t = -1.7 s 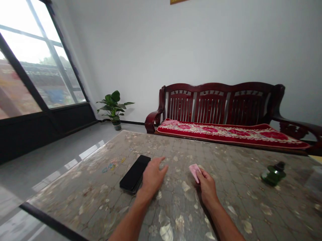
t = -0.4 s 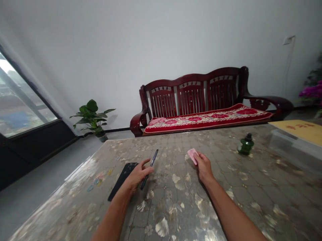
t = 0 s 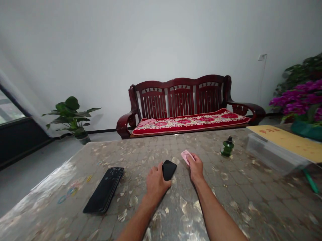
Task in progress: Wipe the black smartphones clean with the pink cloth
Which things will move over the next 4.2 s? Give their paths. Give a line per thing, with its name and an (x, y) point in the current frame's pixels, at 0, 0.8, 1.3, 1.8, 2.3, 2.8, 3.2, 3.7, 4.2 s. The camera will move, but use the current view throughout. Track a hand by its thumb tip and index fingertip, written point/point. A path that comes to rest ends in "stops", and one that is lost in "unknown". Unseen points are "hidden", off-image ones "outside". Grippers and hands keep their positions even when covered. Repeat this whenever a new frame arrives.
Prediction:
black smartphone: (166, 175) (171, 181) stops
pink cloth: (187, 157) (185, 158) (174, 166) (175, 165) (171, 165) (169, 163) (169, 162) (167, 168) (171, 164)
left hand: (166, 180)/(161, 163) (172, 193)/(170, 176) (169, 202)/(172, 186) (169, 200)/(172, 187) (169, 201)/(172, 188) stops
right hand: (187, 155)/(187, 154) (184, 156)/(184, 156) (177, 168)/(171, 168) (178, 166)/(172, 166) (175, 167)/(169, 167) (171, 163)/(168, 164) (171, 163)/(167, 164) (170, 168)/(164, 170) (174, 166)/(168, 167)

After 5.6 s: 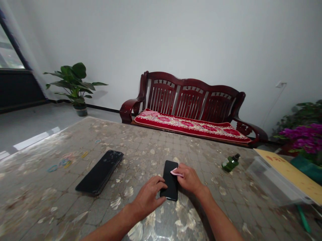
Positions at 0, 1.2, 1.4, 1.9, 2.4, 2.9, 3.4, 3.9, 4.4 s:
pink cloth: (176, 172) (170, 169) (170, 166) (172, 167) (175, 170) (172, 171) (170, 172) (172, 168) (173, 172)
right hand: (180, 176)/(172, 175) (174, 172)/(167, 171) (174, 170)/(167, 168) (176, 172)/(169, 170) (179, 174)/(170, 171) (177, 176)/(168, 174) (175, 176)/(166, 175) (177, 173)/(168, 170) (178, 177)/(168, 175)

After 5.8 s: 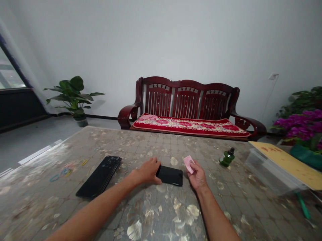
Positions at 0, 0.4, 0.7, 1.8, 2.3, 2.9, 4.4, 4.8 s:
pink cloth: (189, 163) (185, 166) (176, 170) (170, 169) (164, 171) (157, 173) (176, 171) (173, 173)
left hand: (159, 183)/(160, 168) (154, 188)/(159, 167) (153, 186)/(157, 166) (153, 187)/(157, 164) (154, 187)/(157, 164) (153, 187)/(157, 163) (153, 185)/(157, 166) (153, 185)/(157, 166)
right hand: (189, 164)/(189, 160) (185, 168)/(180, 164) (178, 173)/(173, 170) (173, 172)/(166, 169) (168, 175)/(161, 173) (162, 175)/(156, 175) (180, 175)/(173, 171) (177, 177)/(170, 174)

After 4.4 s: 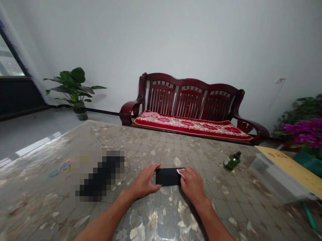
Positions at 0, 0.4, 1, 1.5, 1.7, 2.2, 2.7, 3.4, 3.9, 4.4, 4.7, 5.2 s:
pink cloth: (180, 172) (177, 175) (181, 175) (181, 175) (178, 178) (177, 178) (182, 176) (179, 180) (177, 183) (179, 183) (182, 179) (181, 178)
left hand: (156, 186)/(161, 166) (156, 186)/(161, 166) (156, 186)/(161, 166) (156, 186)/(161, 166) (156, 186)/(161, 166) (158, 188)/(163, 166) (160, 185)/(163, 166) (161, 183)/(164, 165) (161, 183)/(164, 165) (161, 182)/(164, 165) (161, 182)/(163, 165) (149, 171)/(156, 159)
right hand: (184, 177)/(177, 172) (181, 179)/(174, 175) (184, 179)/(178, 175) (185, 179)/(178, 175) (182, 182)/(175, 178) (182, 182)/(176, 179) (186, 179)/(182, 178) (185, 183)/(179, 181) (183, 185)/(177, 184) (185, 185)/(180, 184) (188, 181)/(183, 180) (187, 180)/(181, 179)

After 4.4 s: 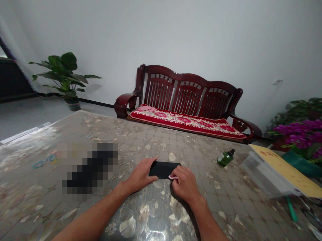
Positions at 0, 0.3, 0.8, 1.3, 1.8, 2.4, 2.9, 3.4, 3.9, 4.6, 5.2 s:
pink cloth: (173, 177) (176, 174) (175, 172) (177, 170) (175, 171) (176, 168) (174, 164) (177, 165) (177, 169) (164, 174) (186, 162)
left hand: (155, 177)/(158, 159) (155, 177)/(158, 159) (143, 165)/(150, 154) (140, 167)/(151, 154) (141, 163)/(147, 150) (149, 163)/(149, 151) (155, 182)/(158, 163) (155, 177)/(158, 162) (155, 178)/(158, 163) (156, 179)/(158, 164) (160, 172)/(159, 166)
right hand: (178, 179)/(173, 179) (182, 176)/(177, 175) (180, 175)/(175, 174) (181, 174)/(176, 173) (179, 174)/(174, 173) (180, 172)/(174, 170) (178, 169)/(172, 166) (181, 170)/(174, 167) (180, 174)/(174, 171) (170, 181)/(162, 178) (187, 164)/(183, 160)

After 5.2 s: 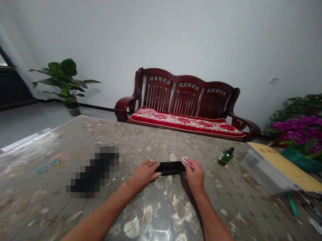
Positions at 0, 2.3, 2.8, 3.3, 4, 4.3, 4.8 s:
black smartphone: (170, 167) hidden (165, 159) (164, 158) (167, 158) (165, 157) (173, 165)
pink cloth: (187, 162) (187, 161) (177, 159) (177, 160) (173, 164) (183, 161) (199, 158)
right hand: (188, 164)/(183, 160) (187, 162)/(184, 158) (179, 167)/(173, 159) (179, 168)/(172, 161) (177, 171)/(170, 164) (187, 164)/(181, 158) (200, 157)/(200, 154)

